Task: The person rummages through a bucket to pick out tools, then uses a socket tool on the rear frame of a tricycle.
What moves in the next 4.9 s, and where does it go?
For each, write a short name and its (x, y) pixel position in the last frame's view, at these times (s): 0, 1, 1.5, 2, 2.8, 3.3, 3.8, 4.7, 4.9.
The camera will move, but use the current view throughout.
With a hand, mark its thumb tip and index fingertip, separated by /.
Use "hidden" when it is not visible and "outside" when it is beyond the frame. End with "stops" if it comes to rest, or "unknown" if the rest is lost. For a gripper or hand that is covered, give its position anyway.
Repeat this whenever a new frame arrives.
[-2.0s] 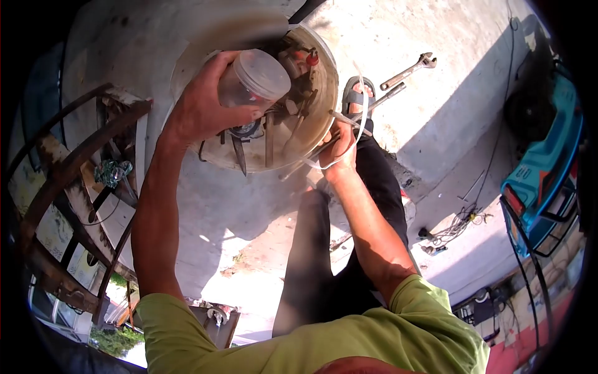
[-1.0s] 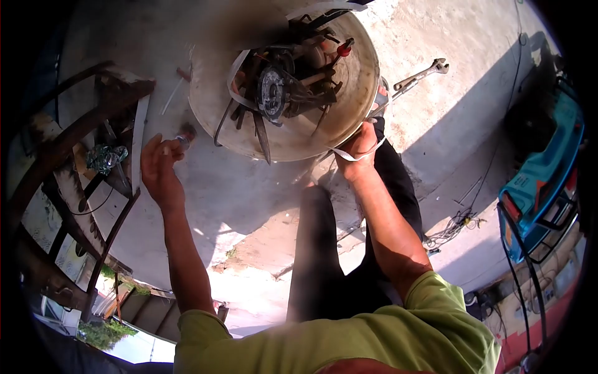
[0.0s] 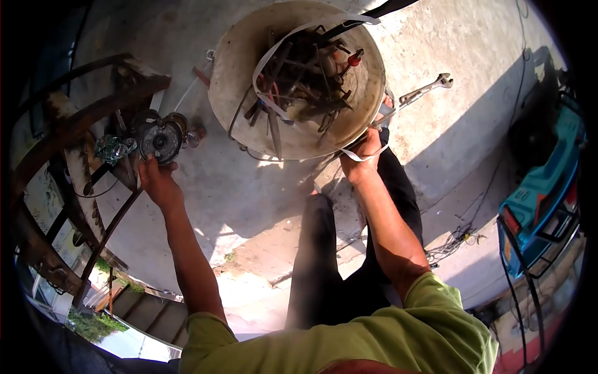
rusty tools with black cord and plug: hidden (314, 91) (316, 93) (131, 194) (206, 124) hidden hidden (209, 112) hidden
bundle of red-handled scissors and metal rods: (270, 108) (270, 108) (270, 108) (270, 108) (270, 108) (270, 108) (277, 105) (297, 105) (290, 98)
long white strap: (264, 64) (264, 64) (315, 43) (283, 77) (283, 77) (283, 77) (300, 70) (294, 74) (279, 61)
left hand: (150, 156)/(153, 149) (336, 118)/(330, 94) (328, 121)/(331, 97) (137, 210)/(121, 192) (215, 129)/(211, 124) (256, 108)/(247, 82) (282, 92)/(285, 89) (297, 96)/(297, 88) (284, 82)/(286, 80)

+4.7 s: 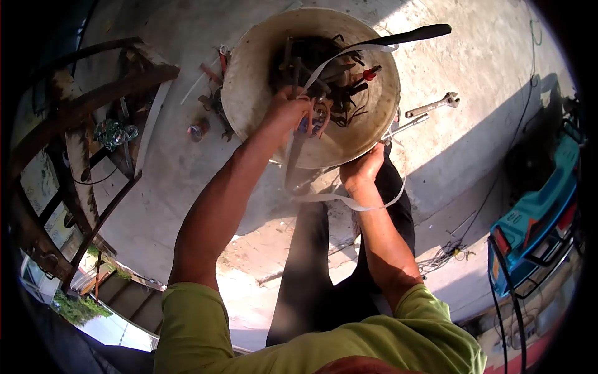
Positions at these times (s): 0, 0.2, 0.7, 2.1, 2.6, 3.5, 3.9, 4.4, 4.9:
bundle of red-handled scissors and metal rods: (310, 114) (303, 107) (208, 171) (219, 113) hidden hidden hidden hidden hidden
long white strap: (310, 82) (297, 69) (210, 118) (282, 31) stops
combination wrench and U-bolt: hidden hidden hidden hidden (308, 90) (282, 128) (221, 147) (211, 114) (209, 95)
left hand: (309, 104)/(310, 96) (299, 90)/(301, 87) (189, 150)/(197, 141) (221, 113)/(218, 105) (315, 104)/(306, 79) (266, 135)/(277, 131) (206, 192)/(214, 182) (216, 124)/(218, 117) (230, 133)/(223, 118)

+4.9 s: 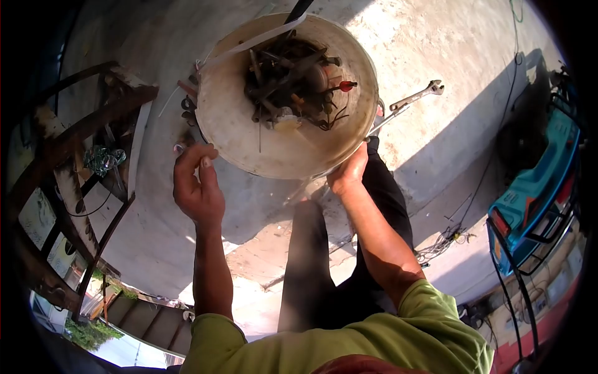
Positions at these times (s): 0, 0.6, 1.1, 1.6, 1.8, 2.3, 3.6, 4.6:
slim hand tools with red handle: (346, 86) (298, 104) (235, 136) (140, 168) (174, 140) (207, 143) hidden hidden
flat rusty metal blade: hidden hidden (293, 71) (293, 71) (293, 71) (293, 71) (315, 68) (223, 154)
bunch of T-handle socket wrenches: (361, 142) (362, 140) (360, 142) (360, 141) (349, 154) (354, 150) (360, 141) (360, 141)
left hand: (210, 157)/(200, 142) (341, 97)/(343, 88) (228, 150)/(230, 129) (137, 190)/(135, 178) (170, 153)/(166, 149) (206, 160)/(204, 155) (318, 83)/(317, 56) (229, 145)/(234, 126)

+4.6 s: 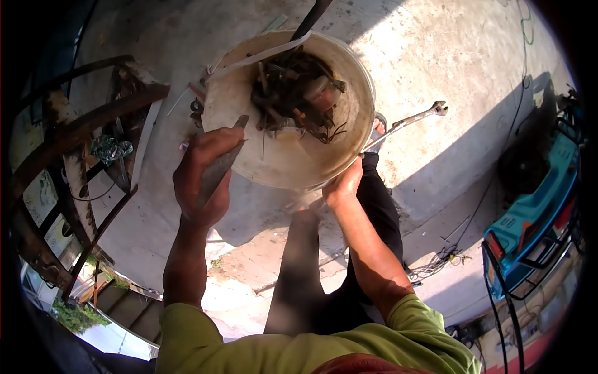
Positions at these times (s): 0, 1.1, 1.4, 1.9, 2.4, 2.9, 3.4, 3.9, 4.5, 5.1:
white plastic tool bucket: (289, 110) (288, 110) (289, 110) (287, 109) (290, 109) (290, 110) (288, 109) (288, 110) (285, 109) (292, 98)
round white plastic part: (290, 134) (290, 134) (296, 131) (296, 121) (259, 82) (262, 84) (306, 151) (309, 142) (309, 142) hidden
three-way socket wrench: hidden hidden hidden hidden hidden hidden hidden (265, 111) (277, 118) (210, 307)
bunch of T-handle socket wrenches: (356, 157) (356, 158) (352, 161) (354, 159) (354, 159) (354, 159) (353, 160) (353, 159) (353, 157) (364, 189)
left hand: (227, 154)/(233, 137) (284, 132)/(279, 110) (289, 135)/(292, 118) (302, 131)/(294, 111) (261, 75)/(261, 80) (258, 73)/(263, 80) (304, 152)/(300, 134) (258, 123)/(259, 118) (271, 125)/(268, 122) (229, 333)/(233, 306)
right hand: (352, 150)/(335, 142) (353, 151)/(337, 143) (352, 151)/(338, 144) (351, 151)/(337, 144) (354, 149)/(336, 143) (355, 150)/(336, 143) (356, 149)/(338, 141) (351, 151)/(336, 145) (350, 152)/(333, 146) (358, 178)/(351, 183)

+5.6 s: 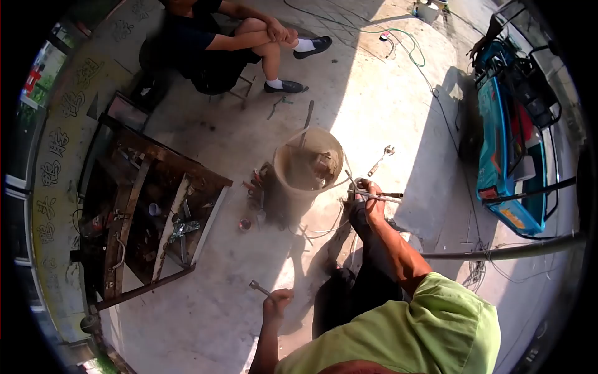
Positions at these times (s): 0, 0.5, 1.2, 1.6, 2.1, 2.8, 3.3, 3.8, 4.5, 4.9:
three-way socket wrench: (271, 295) (271, 341) (303, 359) (312, 324) (406, 352) (475, 327) (524, 301) (534, 300) (515, 252) (510, 248)
bunch of T-handle socket wrenches: (369, 194) (403, 251) (427, 362) outside outside outside (494, 359) (542, 294) (512, 250) (510, 242)
left hand: (286, 296)/(288, 296) (283, 341)/(279, 339) (305, 359)/(306, 355) (311, 316)/(319, 323) (408, 355)/(402, 355) (479, 325)/(474, 325) (525, 300)/(524, 299) (535, 299)/(533, 298) (516, 251)/(515, 250) (511, 246)/(510, 246)
right hand: (371, 182)/(361, 180) (389, 241)/(391, 246) (417, 352)/(414, 357) outside outside outside (483, 367)/(480, 368) (536, 296)/(535, 297) (507, 251)/(506, 250) (511, 225)/(508, 223)

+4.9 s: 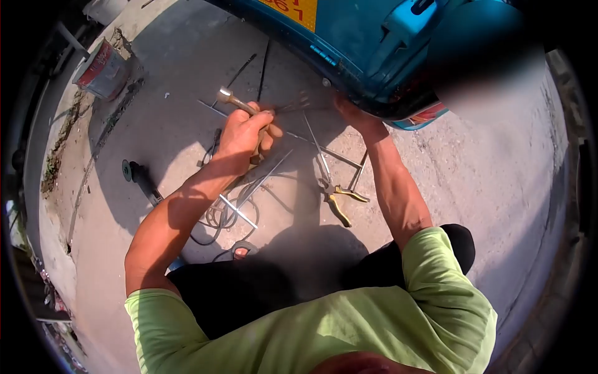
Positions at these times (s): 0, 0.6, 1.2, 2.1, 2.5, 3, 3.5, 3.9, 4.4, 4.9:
three-way socket wrench: (257, 115) (276, 109) (276, 103) (292, 107) (292, 119) (283, 108) (292, 111) (289, 109) (295, 118) (284, 112)
left hand: (267, 111)/(273, 115) (281, 102)/(287, 103) (284, 99)/(296, 102) (297, 112)/(300, 94) (302, 132)/(294, 114) (292, 94)/(309, 109) (299, 99)/(324, 108) (298, 109)/(296, 100) (309, 127)/(302, 111) (295, 102)/(308, 113)
right hand: (355, 91)/(342, 81) (362, 67)/(339, 58) (349, 70)/(333, 61) (354, 63)/(337, 50) (358, 68)/(338, 54) (323, 83)/(332, 56) (338, 73)/(324, 59) (327, 72)/(320, 56) (362, 61)/(340, 47) (359, 69)/(336, 51)

